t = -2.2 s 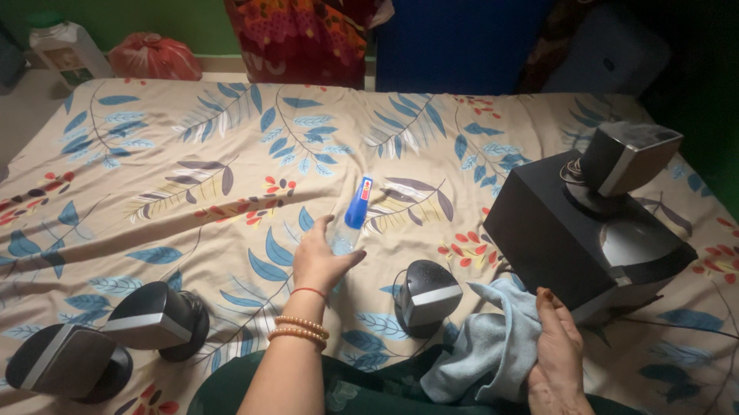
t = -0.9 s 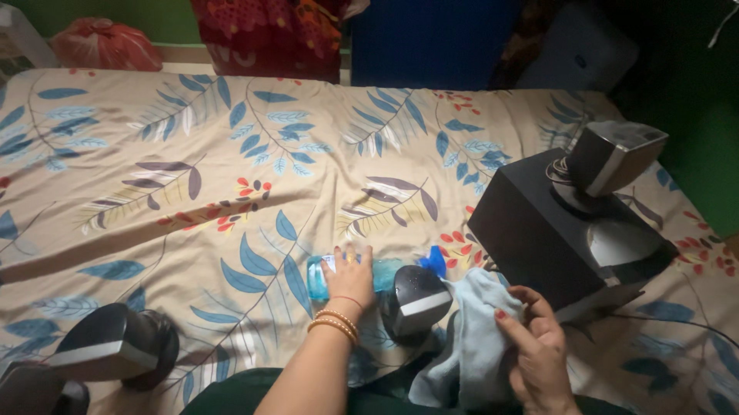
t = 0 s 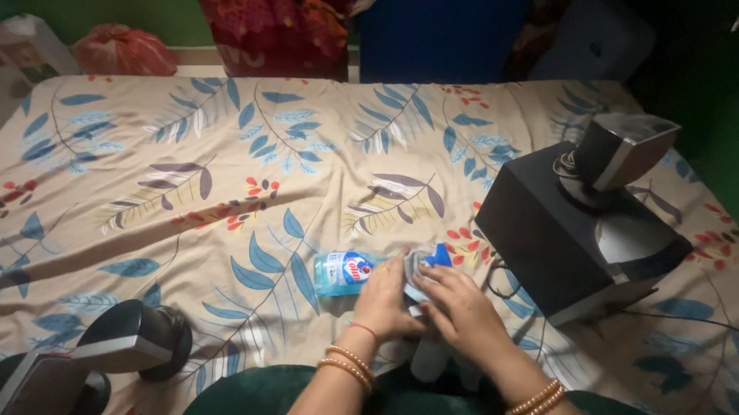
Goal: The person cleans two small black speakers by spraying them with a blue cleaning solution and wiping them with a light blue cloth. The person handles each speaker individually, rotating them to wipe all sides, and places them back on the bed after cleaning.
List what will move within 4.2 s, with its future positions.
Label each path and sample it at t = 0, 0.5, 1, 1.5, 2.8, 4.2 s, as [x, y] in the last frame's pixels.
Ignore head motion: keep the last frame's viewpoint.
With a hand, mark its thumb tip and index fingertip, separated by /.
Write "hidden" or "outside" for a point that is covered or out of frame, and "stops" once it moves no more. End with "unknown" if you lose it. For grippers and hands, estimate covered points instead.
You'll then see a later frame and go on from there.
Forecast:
blue spray bottle: [367, 272] [381, 266] [370, 252] stops
light blue cloth: [427, 340] [430, 318] [433, 319] [448, 318] [445, 317] [502, 307]
small black and silver speaker: [413, 304] [412, 309] [412, 309] [425, 302] [436, 321] [440, 294]
left hand: [428, 326]/[404, 253] [359, 285]/[362, 260] [389, 326]/[378, 280] [441, 329]/[418, 263] [444, 340]/[453, 296] [466, 302]/[452, 244]
right hand: [426, 305]/[416, 276] [424, 304]/[416, 276] [431, 291]/[425, 263] [464, 305]/[450, 283] [455, 313]/[444, 288] [551, 265]/[521, 273]

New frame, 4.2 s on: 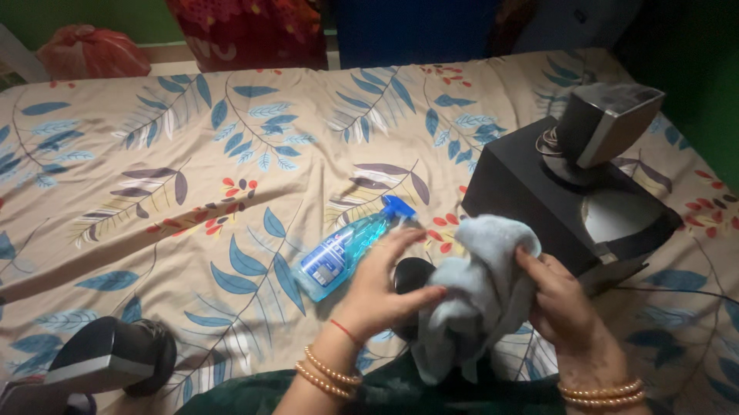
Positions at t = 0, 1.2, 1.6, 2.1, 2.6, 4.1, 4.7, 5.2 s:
light blue cloth: [479, 294] [421, 267] [413, 279] [417, 282] [432, 291] [446, 297] [449, 310] [445, 321]
left hand: [439, 295]/[421, 236] [422, 316]/[407, 266] [413, 305]/[410, 261] [413, 309]/[407, 265] [417, 304]/[409, 258] [425, 323]/[412, 262] stops
right hand: [525, 248]/[497, 258] [408, 282]/[415, 257] [407, 307]/[415, 276] [404, 316]/[419, 283] [401, 324]/[418, 291] [432, 275]/[447, 280] [440, 270]/[456, 274] [431, 265]/[447, 261]

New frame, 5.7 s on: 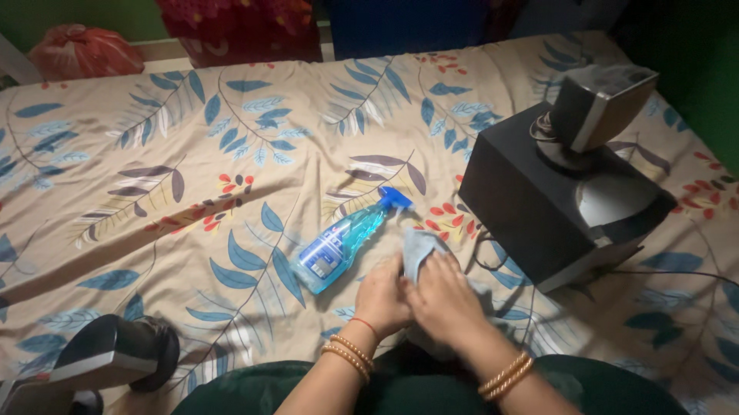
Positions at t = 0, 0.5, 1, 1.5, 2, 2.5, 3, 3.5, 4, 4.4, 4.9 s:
light blue cloth: [425, 254] [438, 265] [440, 270] [454, 262] [450, 256] [425, 251] [434, 265] [436, 269] [453, 262] [435, 247] [431, 256]
left hand: [416, 291]/[407, 263] [418, 291]/[413, 256] [419, 302]/[409, 245] [427, 311]/[408, 249] [425, 312]/[410, 249] [412, 301]/[404, 247] [410, 291]/[407, 250] [418, 296]/[409, 246] [427, 308]/[404, 246] [423, 303]/[409, 250] [421, 284]/[406, 243]
right hand: [403, 277]/[423, 253] [400, 306]/[415, 280] [422, 310]/[435, 308] [431, 285]/[449, 285] [432, 261]/[447, 271] [414, 266]/[424, 251] [398, 301]/[410, 282] [401, 316]/[420, 303] [430, 296]/[451, 293] [417, 265]/[436, 257] [400, 292]/[420, 264]

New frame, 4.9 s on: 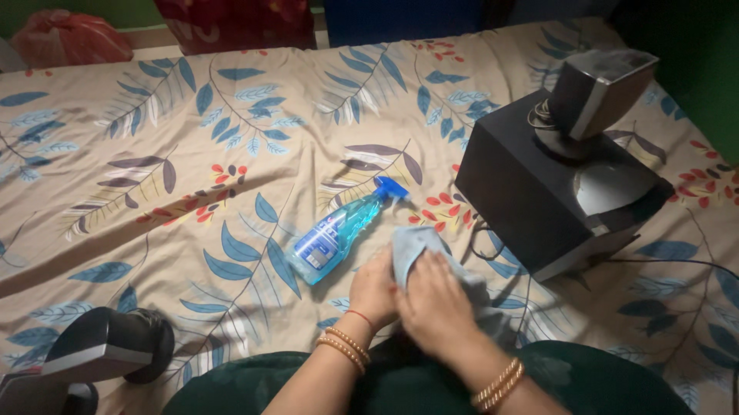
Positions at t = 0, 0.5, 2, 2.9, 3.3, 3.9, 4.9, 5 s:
light blue cloth: [425, 251] [437, 269] [431, 245] [435, 297] [454, 293] [431, 236] [475, 275] [474, 270]
small black and silver speaker: hidden hidden [403, 271] [401, 268] [389, 263] [430, 298] [410, 278] [402, 271]
left hand: [415, 279]/[400, 238] [415, 283]/[406, 244] [410, 295]/[401, 242] [413, 284]/[391, 238] [395, 259]/[385, 230] [427, 300]/[433, 258] [394, 248]/[404, 239] [372, 241]/[382, 239]
right hand: [394, 288]/[414, 260] [394, 310]/[411, 280] [420, 260]/[432, 249] [446, 259]/[426, 254] [430, 294]/[423, 285] [457, 251]/[435, 255] [508, 231]/[471, 216] [505, 237]/[465, 222]

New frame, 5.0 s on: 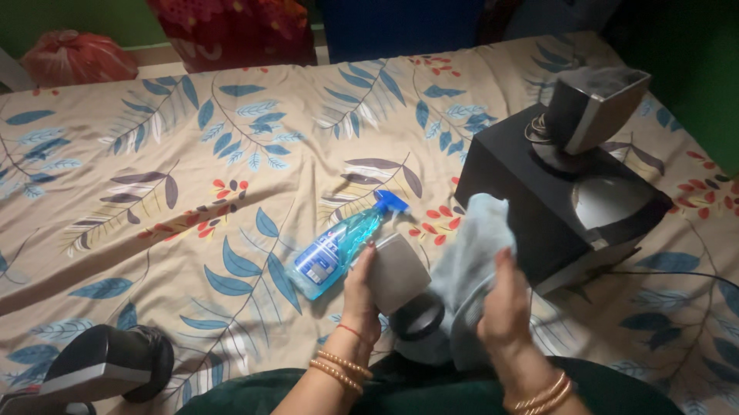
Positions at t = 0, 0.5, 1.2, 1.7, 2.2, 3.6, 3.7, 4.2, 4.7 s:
light blue cloth: [471, 280] [430, 278] [403, 295] [452, 331] [416, 311] [437, 313] [454, 303] [441, 317] [440, 308]
small black and silver speaker: [400, 280] [407, 281] [364, 258] [385, 269] [380, 269] [367, 262] [363, 256] [378, 266] [361, 255]
left hand: [369, 250]/[380, 248] [393, 256]/[395, 257] [327, 236]/[343, 232] [337, 239]/[372, 234] [344, 242]/[360, 238] [326, 242]/[348, 237] [319, 238]/[342, 230] [334, 242]/[369, 233] [305, 242]/[339, 228]
right hand: [502, 247]/[462, 231] [430, 264]/[433, 243] [400, 310]/[403, 288] [449, 269]/[429, 270] [410, 304]/[407, 294] [458, 270]/[427, 278] [493, 264]/[463, 259] [452, 290]/[435, 274] [466, 263]/[439, 259]

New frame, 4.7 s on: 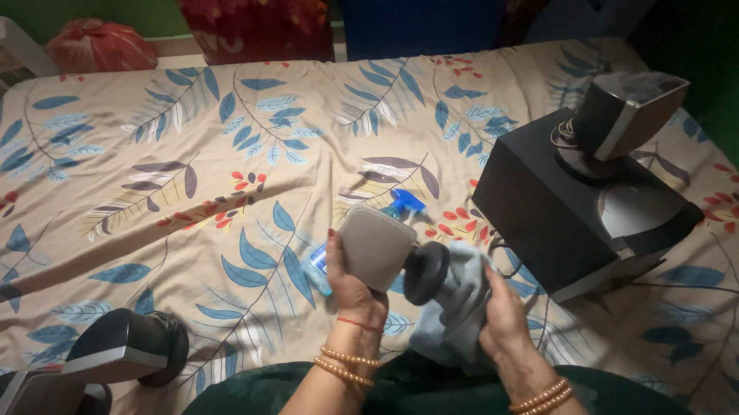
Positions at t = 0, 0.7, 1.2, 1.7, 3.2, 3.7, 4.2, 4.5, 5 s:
light blue cloth: [458, 309] [454, 331] [461, 337] [453, 327] [443, 336] [437, 332] [439, 313] [475, 295] [471, 298]
small black and silver speaker: [382, 251] [430, 247] [438, 250] [401, 234] [413, 246] [403, 246] [373, 240] [370, 235] [384, 238]
left hand: [328, 235]/[361, 222] [446, 270]/[409, 233] [446, 295]/[391, 216] [407, 268]/[410, 225] [432, 273]/[399, 221] [428, 267]/[374, 221] [401, 254]/[340, 220] [390, 248]/[352, 217] [412, 263]/[349, 213]
right hand: [488, 265]/[459, 260] [493, 260]/[462, 264] [495, 254]/[457, 267] [483, 263]/[436, 276] [453, 278]/[441, 279] [442, 291]/[433, 290] [457, 287]/[440, 284] [537, 243]/[512, 239] [507, 259]/[471, 247]

